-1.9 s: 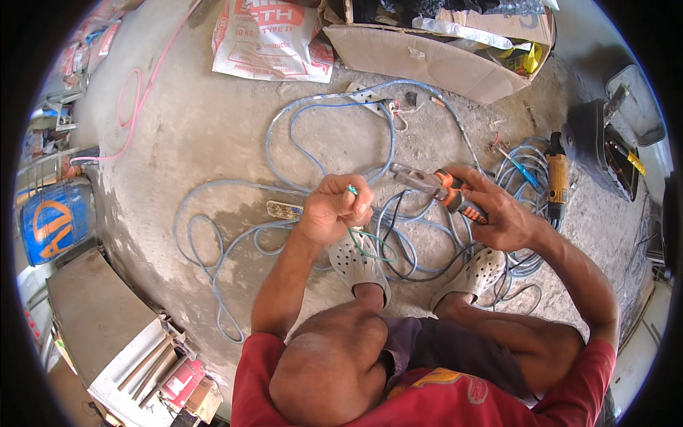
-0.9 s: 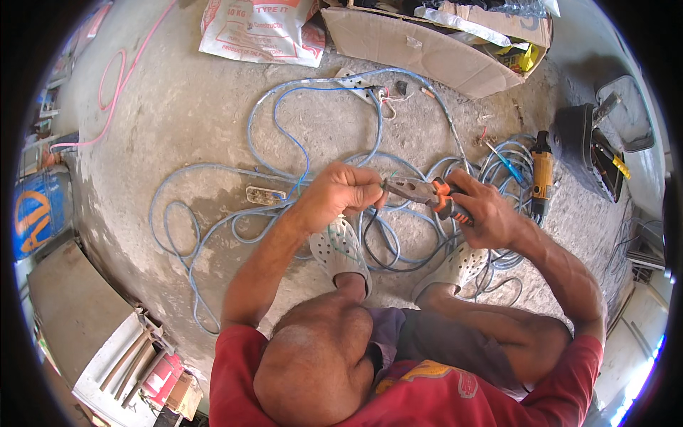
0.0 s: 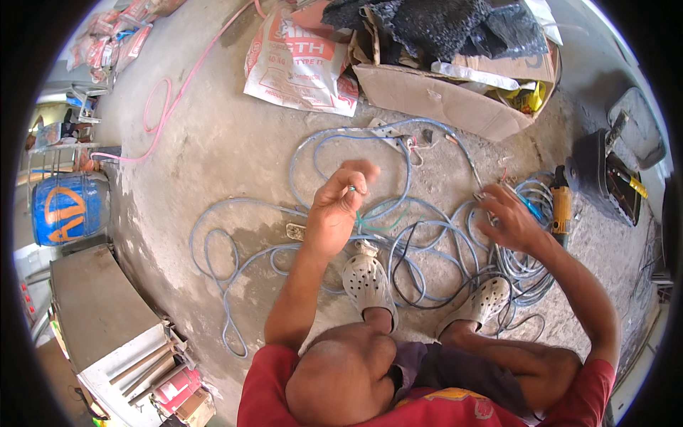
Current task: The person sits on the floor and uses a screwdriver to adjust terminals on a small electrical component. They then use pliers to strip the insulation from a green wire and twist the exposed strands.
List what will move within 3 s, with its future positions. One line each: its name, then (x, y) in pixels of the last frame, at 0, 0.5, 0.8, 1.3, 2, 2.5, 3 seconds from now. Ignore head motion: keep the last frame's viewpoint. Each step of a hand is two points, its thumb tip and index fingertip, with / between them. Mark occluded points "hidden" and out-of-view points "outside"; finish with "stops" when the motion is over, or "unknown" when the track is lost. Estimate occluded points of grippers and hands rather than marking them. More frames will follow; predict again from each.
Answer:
orange and black pliers: (515, 194) (489, 209) stops
green wire: (357, 216) (352, 241) (361, 203) (372, 188) (374, 175) (385, 196) (387, 174)
left hand: (348, 197)/(358, 192) (335, 215)/(333, 220) (369, 194)/(374, 185) (369, 167)/(373, 176) (371, 179)/(371, 175) (377, 191)/(383, 196) (352, 171)/(352, 164)
right hand: (479, 226)/(471, 203) (352, 221)/(341, 236) (362, 218)/(349, 222) (384, 199)/(374, 190) (383, 197)/(379, 193) (387, 209)/(386, 222) (382, 189)/(378, 197)

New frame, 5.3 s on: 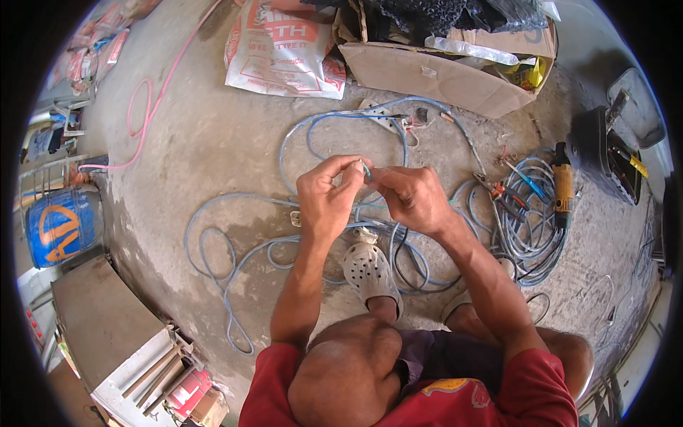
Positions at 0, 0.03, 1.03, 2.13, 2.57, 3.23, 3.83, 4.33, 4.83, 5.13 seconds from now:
green wire: (367, 171) (367, 171) (370, 180) (386, 196) (385, 172) (376, 167) (376, 167) (390, 181) (374, 187) (383, 168)
left hand: (360, 164)/(367, 160) (359, 164)/(366, 160) (367, 165)/(376, 168) (379, 182)/(394, 191) (373, 163)/(383, 153) (360, 164)/(369, 157) (363, 165)/(375, 160) (373, 174)/(390, 169) (360, 189)/(368, 182) (363, 173)/(372, 166)
right hand: (380, 187)/(373, 181) (382, 187)/(374, 180) (374, 197)/(372, 197) (385, 205)/(384, 217) (389, 182)/(381, 183) (381, 180)/(382, 172) (390, 181)/(385, 176) (387, 191)/(381, 190) (378, 196)/(372, 202) (393, 177)/(378, 184)

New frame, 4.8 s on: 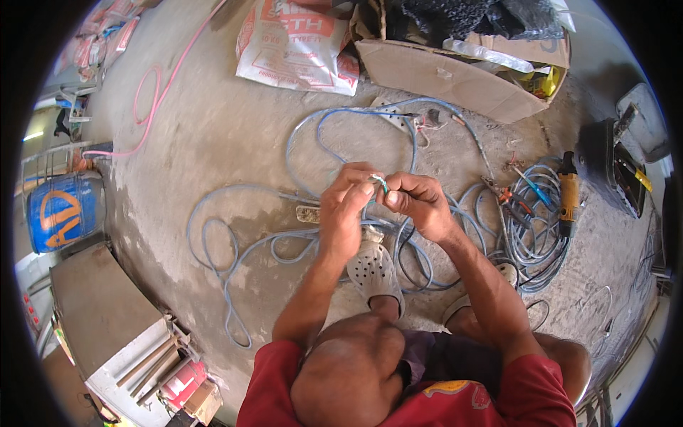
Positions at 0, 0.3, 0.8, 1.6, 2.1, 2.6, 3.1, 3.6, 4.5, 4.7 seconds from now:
orange and black pliers: (505, 195) (505, 195) (505, 195) (505, 195) (510, 198) (433, 190) (431, 200) (429, 202) (428, 204) (435, 198)
green wire: (384, 186) (394, 167) (387, 182) (330, 201) (364, 186) (374, 189) (381, 195) (369, 194) (365, 222) (367, 233)
left hand: (370, 187)/(378, 180) (374, 170)/(383, 164) (369, 169)/(377, 158) (304, 150)/(307, 138) (341, 164)/(354, 148) (367, 167)/(373, 160) (377, 170)/(381, 162) (360, 170)/(368, 159) (368, 166)/(374, 165) (373, 166)/(376, 164)
right hand: (388, 194)/(380, 200) (403, 177)/(388, 183) (397, 187)/(387, 194) (439, 213)/(437, 192) (515, 223)/(507, 206) (461, 252)/(432, 222) (471, 259)/(433, 230) (467, 246)/(451, 235) (464, 237)/(451, 221) (472, 226)/(460, 212)

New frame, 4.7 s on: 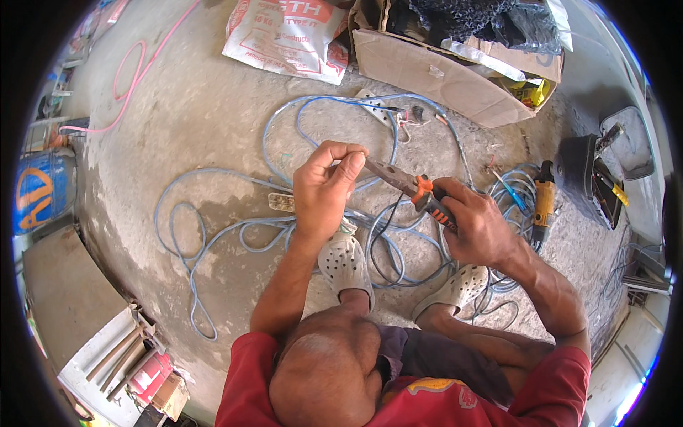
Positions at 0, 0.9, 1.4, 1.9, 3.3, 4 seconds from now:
orange and black pliers: (420, 191) (408, 197) (409, 190) (415, 193) (400, 188) (404, 192)
green wire: (347, 222) (356, 196) (351, 211) (345, 216) (348, 167) (344, 212)
left hand: (359, 154)/(361, 152) (348, 143)/(356, 143) (347, 146)/(355, 146) (358, 151)/(361, 151) (338, 141)/(350, 140) (347, 146)/(353, 146)
right hand: (452, 222)/(441, 208) (441, 248)/(419, 237) (442, 231)/(426, 213) (443, 226)/(431, 210) (436, 232)/(413, 213) (437, 232)/(418, 218)

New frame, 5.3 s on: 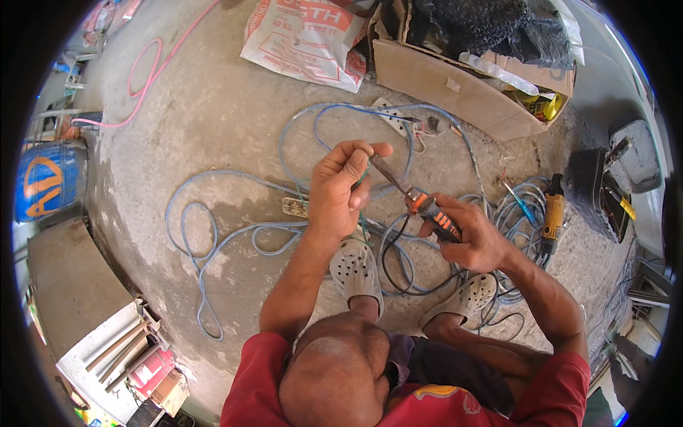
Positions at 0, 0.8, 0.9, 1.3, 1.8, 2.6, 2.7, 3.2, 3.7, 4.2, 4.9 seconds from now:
orange and black pliers: (416, 200) (411, 211) (410, 214) (392, 230) (457, 188) (476, 195) stops
green wire: (362, 181) (365, 181) (362, 183) (348, 168) (395, 196) (381, 166) (398, 151) (394, 160) (391, 158) (379, 177) (380, 167)
left hand: (358, 149)/(369, 150) (351, 153)/(358, 157) (347, 160)/(352, 165) (330, 146)/(326, 145) (352, 137)/(359, 134) (377, 153)/(378, 156) (389, 148)/(392, 148) (389, 158)/(394, 155) (378, 157)/(383, 156) (372, 170)/(381, 174) (371, 164)/(376, 165)
right hand: (450, 251)/(428, 233) (439, 261)/(436, 261) (440, 267)/(437, 266) (434, 291)/(427, 284) (452, 213)/(442, 191) (389, 179)/(385, 175) (396, 170)/(394, 164) (396, 175)/(395, 164) (398, 176)/(395, 165) (381, 189)/(383, 197) (382, 176)/(377, 190)

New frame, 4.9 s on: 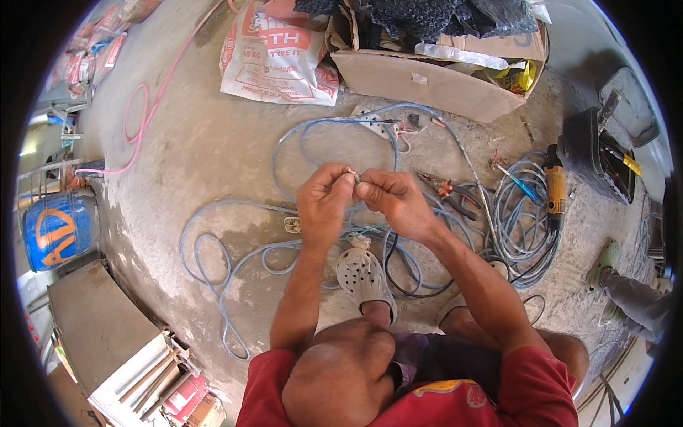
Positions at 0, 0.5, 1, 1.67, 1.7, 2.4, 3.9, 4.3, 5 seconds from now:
orange and black pliers: (445, 190) (445, 190) (445, 190) (445, 190) (445, 190) (445, 190) (445, 190) (435, 193) (353, 229)
green wire: (357, 177) (370, 177) (374, 172) (389, 181) (387, 174) (356, 222) (338, 241) (345, 232) (355, 231)
left hand: (347, 177)/(354, 176) (350, 179)/(356, 173) (367, 177)/(369, 167) (381, 175)/(387, 165) (379, 170)/(381, 162) (354, 174)/(364, 171) (322, 179)/(329, 173) (331, 175)/(344, 166) (339, 180)/(352, 167)
right hand: (359, 186)/(359, 199) (378, 171)/(378, 183) (384, 167)/(377, 177) (385, 173)/(371, 172) (382, 170)/(369, 167) (374, 181)/(370, 172) (436, 204)/(433, 182) (461, 213)/(450, 189) (474, 252)/(427, 222)

